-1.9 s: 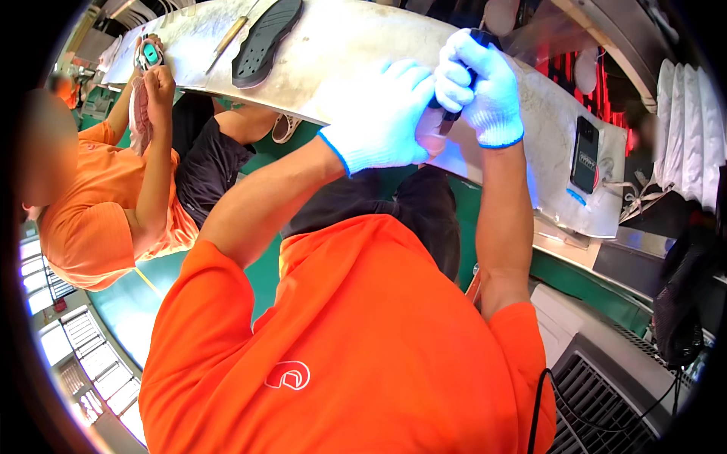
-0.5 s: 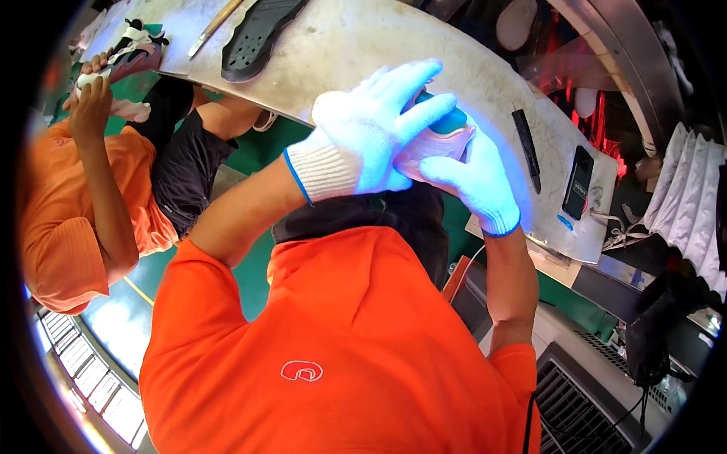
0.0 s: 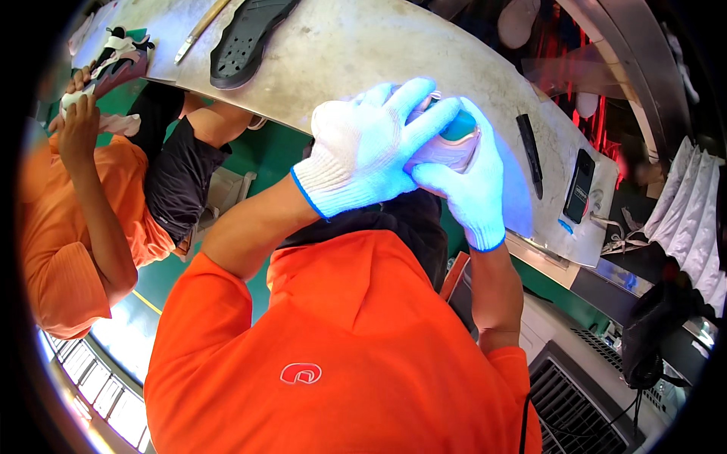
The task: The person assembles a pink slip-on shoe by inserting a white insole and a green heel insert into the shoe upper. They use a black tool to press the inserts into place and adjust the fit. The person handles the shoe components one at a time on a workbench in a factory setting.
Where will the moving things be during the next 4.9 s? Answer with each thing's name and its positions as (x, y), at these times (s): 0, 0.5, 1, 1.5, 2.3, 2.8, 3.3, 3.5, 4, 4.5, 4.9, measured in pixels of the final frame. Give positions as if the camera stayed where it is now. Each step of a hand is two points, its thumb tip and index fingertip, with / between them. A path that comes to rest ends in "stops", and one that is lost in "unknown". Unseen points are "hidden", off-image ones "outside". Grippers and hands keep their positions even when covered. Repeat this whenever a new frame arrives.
pink sneaker with sole on a teal last: (437, 145) (447, 138) (369, 169) (358, 193) (415, 115) (413, 126) (416, 122) (419, 118) (429, 99) (440, 88) (435, 85)
black-handled knife tool: (530, 153) (530, 153) (530, 153) (530, 153) (530, 153) (530, 153) (530, 153) (530, 153) (530, 153) (485, 163) (477, 159)
left hand: (413, 165)/(453, 107) (423, 163)/(458, 106) (391, 196)/(369, 99) (389, 212)/(362, 141) (381, 147)/(388, 66) (393, 156)/(387, 85) (400, 156)/(389, 81) (401, 151)/(389, 71) (418, 127)/(388, 68) (417, 108)/(410, 55) (415, 105)/(407, 57)
right hand: (411, 172)/(464, 103) (420, 144)/(454, 104) (350, 227)/(403, 126) (360, 227)/(378, 141) (454, 149)/(484, 91) (410, 152)/(477, 109) (463, 133)/(467, 101) (469, 133)/(472, 96) (471, 98)/(480, 83) (466, 160)/(477, 157) (459, 153)/(467, 151)

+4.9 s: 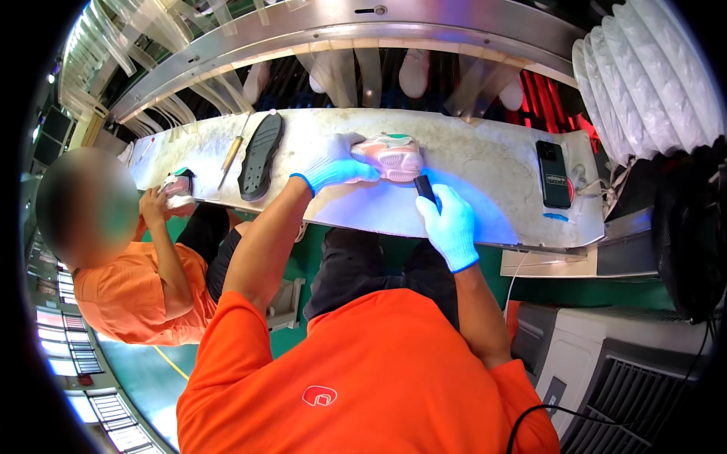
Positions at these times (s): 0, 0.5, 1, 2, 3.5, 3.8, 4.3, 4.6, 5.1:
pink sneaker with sole on a teal last: (389, 158) (385, 177) outside hidden hidden hidden hidden hidden hidden
black-handled knife tool: (427, 195) (481, 185) stops
white and pink shoe sole: hidden hidden hidden (385, 110) (398, 159) (398, 159) (407, 185) (405, 222) (383, 225)
left hand: (374, 177)/(366, 146) (377, 193)/(363, 155) (289, 107)/(256, 58) (362, 182)/(368, 155) (328, 158)/(318, 132) (343, 160)/(329, 143) (404, 256)/(400, 236) (423, 254)/(431, 245) (384, 228)/(398, 226)
right hand: (420, 199)/(429, 195) (427, 174)/(437, 152) unknown

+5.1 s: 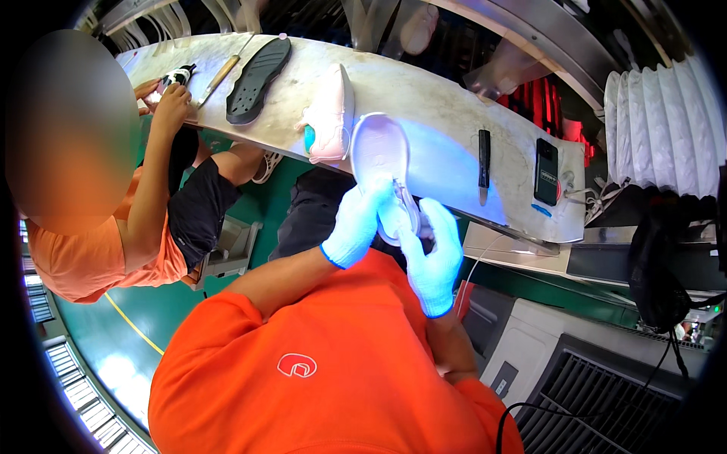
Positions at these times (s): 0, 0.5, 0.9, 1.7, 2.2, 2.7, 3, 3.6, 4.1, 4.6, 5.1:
white and pink shoe sole: (385, 176) (399, 184) (408, 172) (404, 169) (400, 156) (408, 150) (404, 153) (391, 143) (381, 140) (406, 127) (384, 134)
left hand: (381, 180)/(392, 181) (391, 184)/(402, 186) (403, 175)/(406, 182) (402, 173)/(406, 176) (399, 155)/(399, 166) (404, 182)/(400, 163) (405, 184)/(393, 167) (387, 166)/(392, 152) (388, 175)/(385, 156) (397, 163)/(393, 142) (352, 139)/(348, 109)
right hand: (404, 227)/(424, 203) (406, 209)/(412, 184) (415, 198)/(419, 184) (406, 189)/(414, 178) (418, 188)/(439, 165) (415, 189)/(418, 180) (420, 186)/(423, 175) (405, 184)/(412, 177) (405, 180)/(410, 180) (422, 155)/(434, 140) (398, 152)/(413, 142)

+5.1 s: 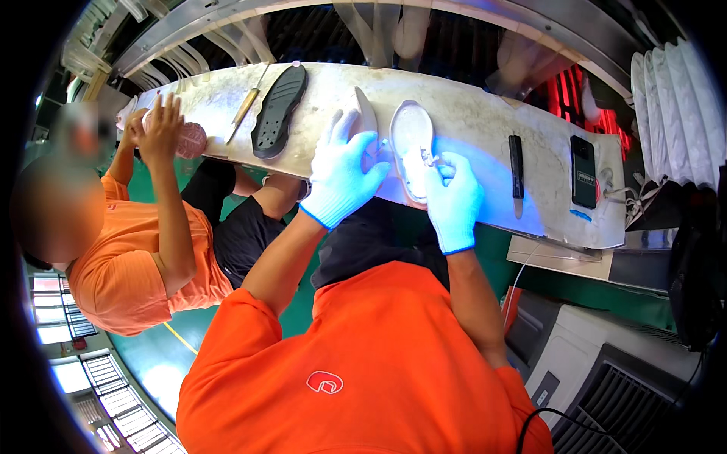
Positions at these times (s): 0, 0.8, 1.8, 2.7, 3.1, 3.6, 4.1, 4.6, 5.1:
pink shoe upper on a teal last: (361, 127) (359, 141) (377, 137) stops
left hand: (381, 162)/(372, 132) (373, 137)/(348, 99) (401, 179)/(399, 172) (404, 176)/(401, 172) (404, 180)/(401, 173) (405, 181)/(402, 176) (404, 176)/(402, 169) (403, 177)/(400, 172) (399, 178)/(397, 175)
right hand: (429, 170)/(443, 157) (395, 168)/(397, 153) (429, 175)/(433, 163) (414, 179)/(411, 164) (412, 178)/(408, 163) (412, 178)/(407, 164) (430, 180)/(435, 166) (416, 178)/(414, 168) (410, 179)/(408, 166)

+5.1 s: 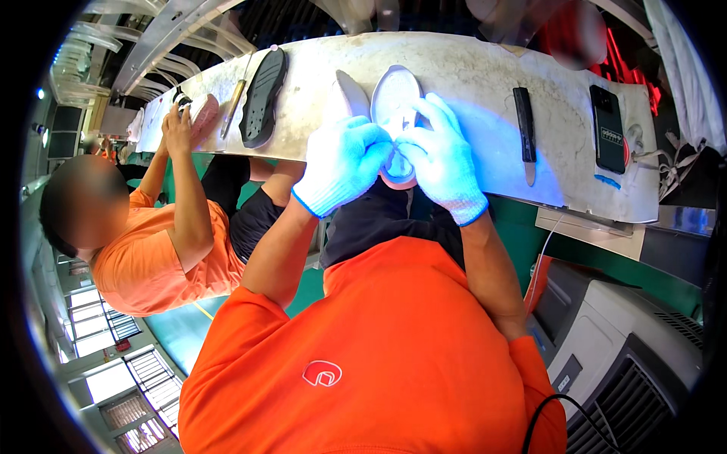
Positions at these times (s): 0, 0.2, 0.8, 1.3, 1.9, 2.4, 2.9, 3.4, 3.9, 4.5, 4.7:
left hand: (385, 149)/(385, 146) (384, 148)/(383, 145) (384, 150)/(385, 149) (388, 151)/(386, 151) (354, 126)/(353, 111) (390, 135)/(393, 124) (388, 145)/(389, 132) (390, 141)/(388, 133) (393, 142)/(387, 132) stops
right hand: (401, 149)/(397, 134) (401, 149)/(397, 132) (403, 147)/(403, 139) (402, 149)/(399, 136) (439, 127)/(437, 114) (414, 125)/(421, 114) (409, 131)/(410, 122) (408, 144)/(402, 131) (421, 137)/(421, 125) (412, 137)/(408, 127) (407, 136)/(406, 128)

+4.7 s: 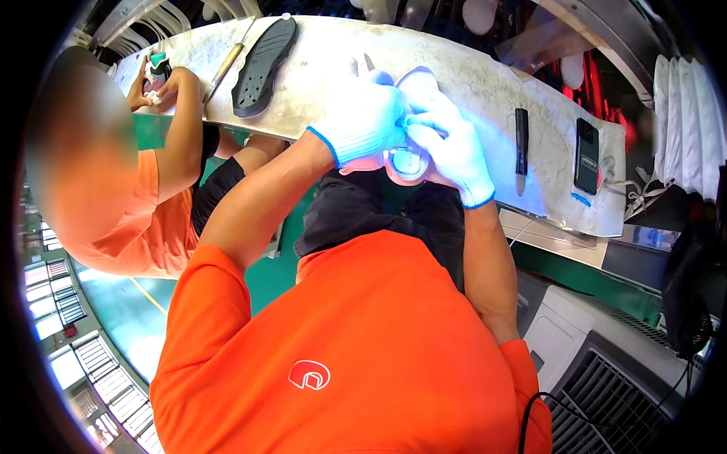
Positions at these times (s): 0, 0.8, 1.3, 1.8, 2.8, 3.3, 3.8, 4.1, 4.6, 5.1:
white and pink shoe sole: (412, 125) (412, 125) (412, 125) (412, 125) (412, 125) (412, 125) (412, 125) (412, 125) (408, 126) (446, 159)
pink shoe upper on a teal last: (362, 148) (362, 148) (362, 148) (362, 148) (362, 148) (362, 148) (362, 148) (362, 148) (355, 123) (378, 107)
left hand: (397, 130)/(387, 121) (393, 130)/(393, 124) (395, 128)/(393, 123) (392, 123)/(394, 118) (394, 125)/(392, 120) (396, 122)/(393, 118) (396, 122)/(395, 122) (395, 122)/(392, 124) (381, 86)/(347, 55) (395, 110)/(380, 61)
right hand: (414, 132)/(413, 124) (422, 135)/(420, 122) (418, 135)/(416, 128) (414, 127)/(410, 111) (412, 130)/(410, 127) (409, 126)/(407, 125) (409, 130)/(408, 130) (410, 128)/(410, 126) (422, 87)/(438, 57) (480, 168)/(464, 124)

